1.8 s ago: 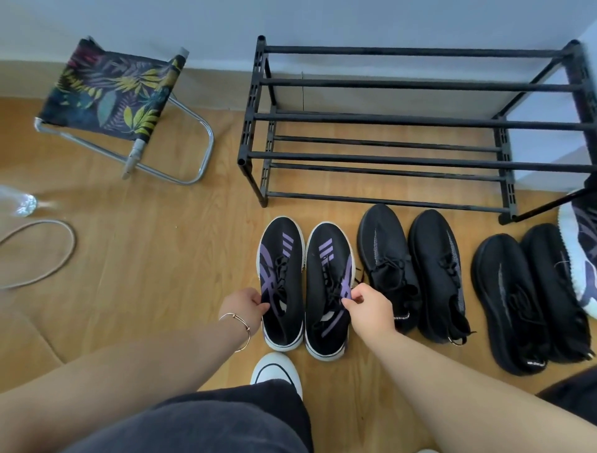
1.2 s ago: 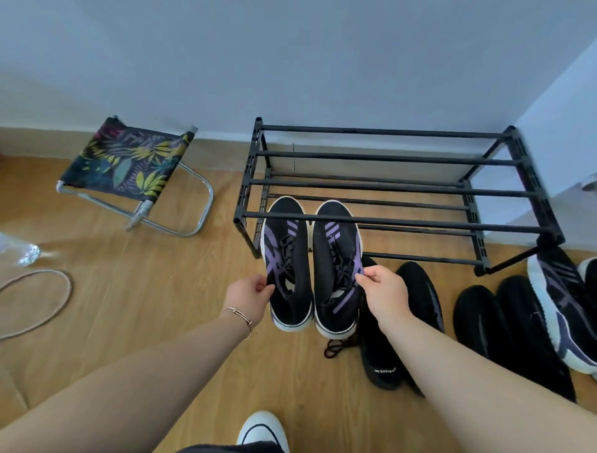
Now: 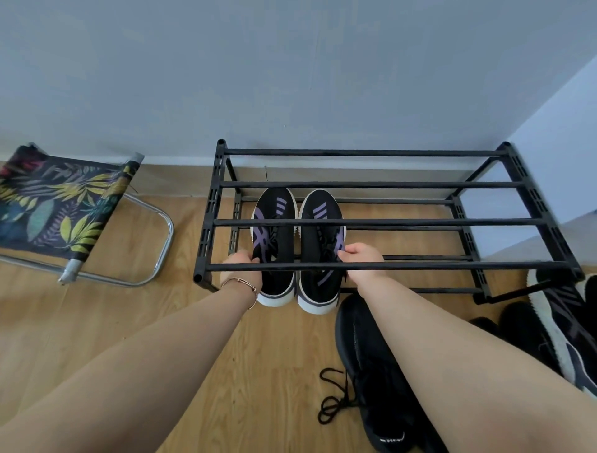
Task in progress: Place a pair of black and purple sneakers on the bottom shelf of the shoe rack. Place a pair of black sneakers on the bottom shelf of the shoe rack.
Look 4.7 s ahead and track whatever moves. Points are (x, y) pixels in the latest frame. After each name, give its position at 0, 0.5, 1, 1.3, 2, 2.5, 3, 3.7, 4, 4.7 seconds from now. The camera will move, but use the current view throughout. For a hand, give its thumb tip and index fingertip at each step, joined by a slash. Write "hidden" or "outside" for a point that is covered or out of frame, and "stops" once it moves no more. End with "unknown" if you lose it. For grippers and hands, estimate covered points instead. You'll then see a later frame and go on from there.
black knit sneaker: (371, 374) (371, 374) (371, 374) (371, 374) (373, 371) (374, 375) (380, 369) (392, 252) (387, 245) (388, 243)
black knit sneaker: (429, 434) (429, 434) (429, 434) (429, 434) (496, 417) (472, 415) (468, 405) (459, 267) (445, 258) (436, 253)
left hand: (256, 259)/(255, 265) (275, 263)/(260, 243) (379, 319)/(350, 281) (377, 365)/(346, 342) (382, 397)/(354, 387) (360, 404)/(356, 388) (366, 395)/(362, 382) (379, 264)/(375, 269) (375, 255)/(368, 256) (388, 265)/(374, 249)
right hand: (340, 251)/(340, 253) (340, 269)/(351, 255) (412, 316)/(420, 288) (431, 354)/(448, 333) (432, 402)/(443, 382) (455, 411)/(450, 403) (458, 414)/(454, 389) (455, 279)/(454, 267) (447, 266)/(445, 264) (451, 261)/(449, 264)

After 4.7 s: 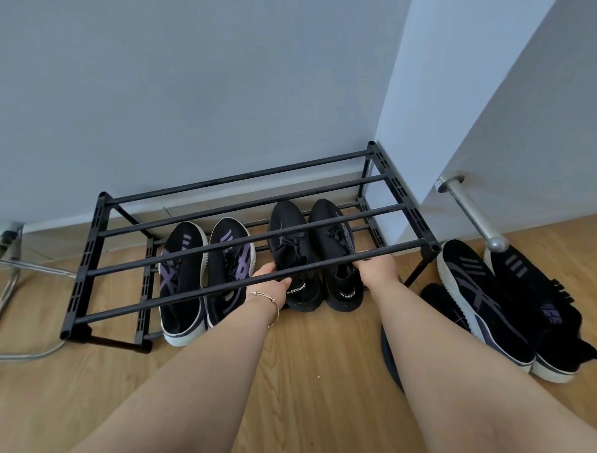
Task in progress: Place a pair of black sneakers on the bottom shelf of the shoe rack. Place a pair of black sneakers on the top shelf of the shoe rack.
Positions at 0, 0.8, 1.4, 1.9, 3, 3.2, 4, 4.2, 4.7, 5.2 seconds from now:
black knit sneaker: (336, 254) (349, 250) stops
black knit sneaker: (391, 360) (391, 360) (391, 360) (423, 384) (381, 391) (388, 391) (338, 347) (280, 286) (148, 228) (122, 233)
black knit sneaker: (442, 306) (442, 306) (442, 306) (460, 359) (439, 379) (451, 377) (418, 314) (357, 248) (227, 219) (188, 224)
left hand: (291, 277)/(280, 264) (336, 325)/(306, 286) (404, 374)/(367, 337) (443, 397)/(395, 377) (373, 426)/(354, 364) (379, 426)/(359, 358) (328, 398)/(297, 316) (266, 333)/(235, 259) (126, 262)/(113, 216) (101, 254)/(91, 219)
right hand: (355, 259)/(356, 262) (376, 327)/(377, 283) (485, 388)/(493, 363) (477, 397)/(501, 385) (465, 428)/(467, 390) (484, 436)/(484, 391) (466, 388)/(461, 322) (397, 310)/(398, 257) (244, 259)/(256, 220) (195, 254)/(213, 222)

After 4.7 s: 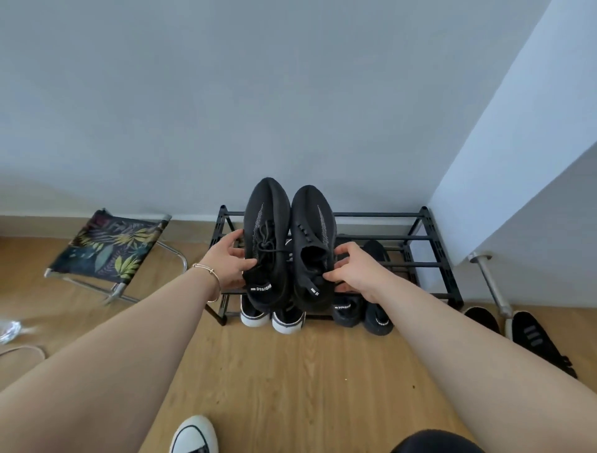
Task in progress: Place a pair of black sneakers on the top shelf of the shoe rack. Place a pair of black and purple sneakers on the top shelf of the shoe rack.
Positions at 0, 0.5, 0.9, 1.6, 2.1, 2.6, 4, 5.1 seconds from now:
black knit sneaker: (267, 244) (240, 240) (240, 242) stops
black knit sneaker: (312, 248) (282, 243) (281, 244) (278, 244) (272, 239) stops
black and purple sneaker: (482, 320) (482, 320) (482, 320) (482, 320) (482, 320) (482, 320) (480, 365) (488, 371)
black and purple sneaker: (538, 344) (538, 344) (538, 344) (538, 344) (538, 344) (538, 344) (532, 369) (538, 367)
left hand: (255, 263)/(248, 232) (230, 252)/(224, 227) (226, 253)/(220, 231) (211, 236)/(205, 227) (314, 251)/(301, 221) (376, 306)/(365, 273) (495, 384)/(461, 356) (482, 381)/(463, 364)
right hand: (324, 279)/(334, 254) (287, 266)/(299, 245) (285, 262)/(297, 245) (279, 259)/(294, 245) (339, 260)/(355, 235) (411, 328)/(417, 299) (536, 401)/(579, 411) (555, 401)/(562, 418)

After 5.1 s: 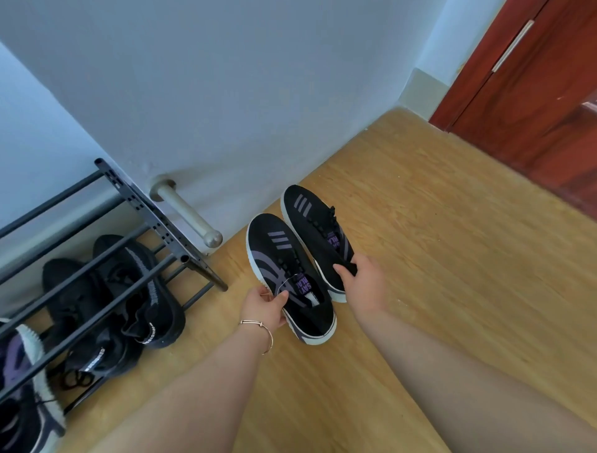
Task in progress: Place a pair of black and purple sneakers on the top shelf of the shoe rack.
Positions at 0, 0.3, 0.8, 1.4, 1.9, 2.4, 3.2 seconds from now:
black and purple sneaker: (290, 277) (306, 274) (292, 273) (190, 315) (38, 347) (14, 314) (6, 304)
black and purple sneaker: (320, 239) (341, 229) (359, 219) (266, 272) (104, 298) (55, 267) (40, 251)
left hand: (286, 295)/(270, 289) (301, 294)/(280, 286) (283, 310)/(258, 292) (170, 367)/(154, 348) (11, 408)/outside outside outside
right hand: (337, 262)/(349, 270) (361, 258)/(375, 267) (385, 268)/(409, 287) (295, 342)/(321, 358) (152, 355)/(184, 373) (80, 283)/(103, 298) (59, 276)/(82, 280)

